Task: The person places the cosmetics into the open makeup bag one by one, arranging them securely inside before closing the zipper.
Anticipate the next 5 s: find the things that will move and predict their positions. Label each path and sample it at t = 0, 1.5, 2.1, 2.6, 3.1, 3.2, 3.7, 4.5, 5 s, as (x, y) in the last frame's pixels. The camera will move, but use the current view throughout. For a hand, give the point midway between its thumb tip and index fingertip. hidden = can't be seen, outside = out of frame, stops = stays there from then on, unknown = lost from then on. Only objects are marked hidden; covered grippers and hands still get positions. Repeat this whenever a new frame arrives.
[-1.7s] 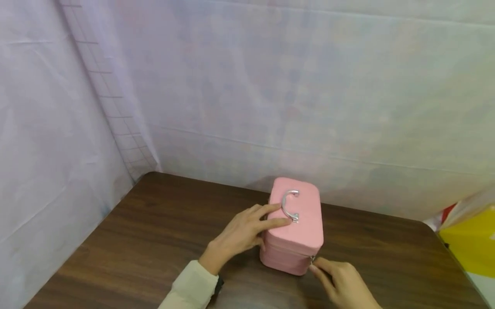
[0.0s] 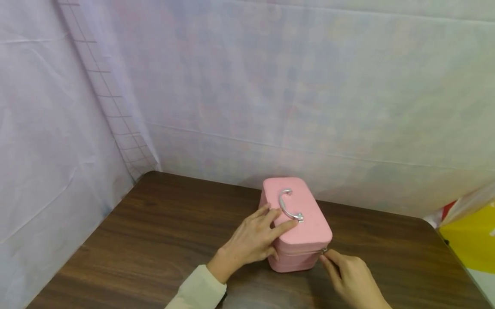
left hand: (293, 233) (298, 238) (297, 238) (301, 238) (303, 240) (303, 240) (294, 235) (307, 238) (309, 236)
right hand: (329, 261) (319, 264) (318, 263) (313, 265) (312, 266) (312, 267) (316, 265) (323, 262) (322, 264)

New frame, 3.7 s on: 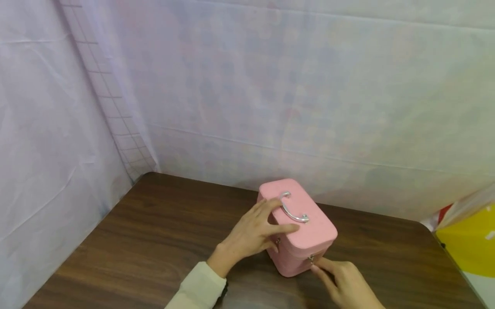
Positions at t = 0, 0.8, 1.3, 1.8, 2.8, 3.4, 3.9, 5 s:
left hand: (294, 236) (307, 239) (308, 237) (309, 237) (309, 237) (291, 222) stops
right hand: (316, 267) (323, 264) (322, 266) (321, 269) (316, 267) (317, 267) (315, 270) (301, 264)

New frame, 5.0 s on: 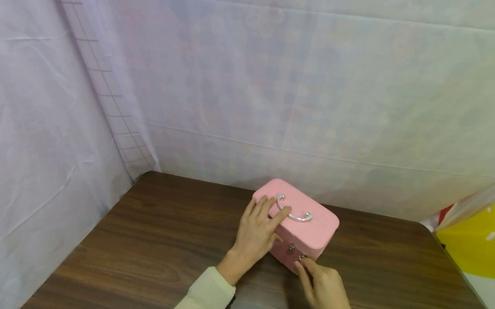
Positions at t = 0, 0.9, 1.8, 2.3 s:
right hand: (302, 264) (295, 261) (318, 248) unknown

